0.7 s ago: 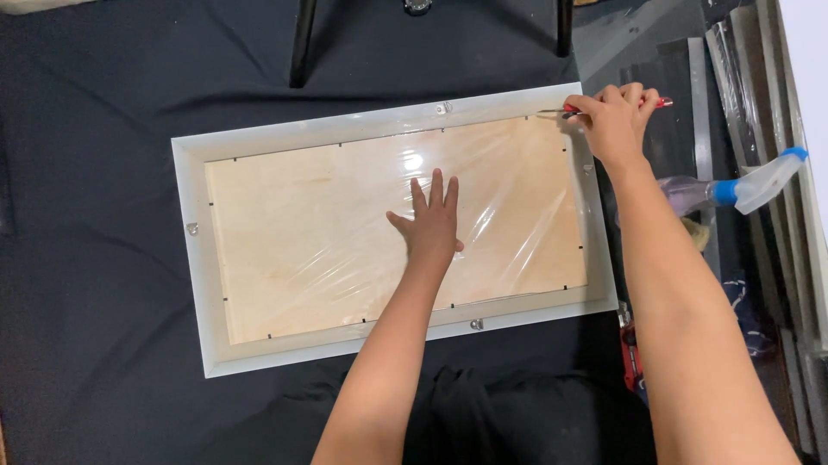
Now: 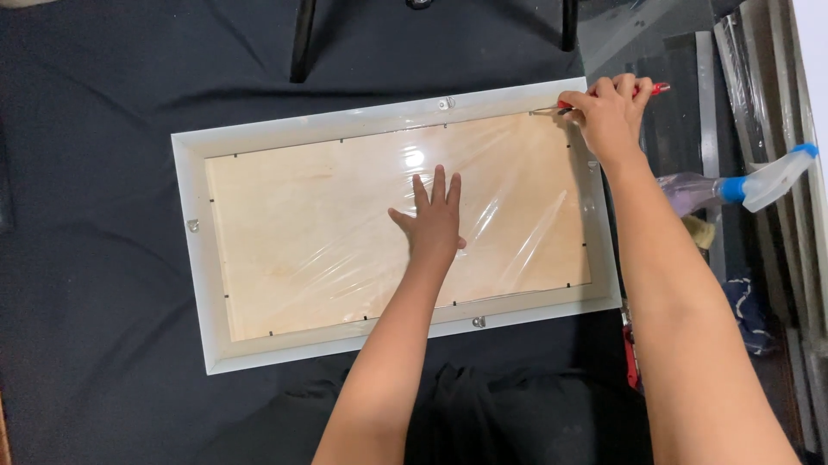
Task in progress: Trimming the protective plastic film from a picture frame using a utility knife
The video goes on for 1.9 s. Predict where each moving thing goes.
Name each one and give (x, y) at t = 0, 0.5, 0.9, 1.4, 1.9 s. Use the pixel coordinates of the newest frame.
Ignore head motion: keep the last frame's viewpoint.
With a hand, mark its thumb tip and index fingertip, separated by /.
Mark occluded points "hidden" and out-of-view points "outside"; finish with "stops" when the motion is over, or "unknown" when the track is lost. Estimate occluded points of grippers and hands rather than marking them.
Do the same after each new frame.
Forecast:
red utility knife: (600, 99) (605, 93) (620, 90) (641, 92) (606, 205)
right hand: (570, 110)/(564, 97) (573, 105)/(568, 93) (588, 103)/(584, 87) (605, 101)/(602, 86) (618, 182)/(624, 170)

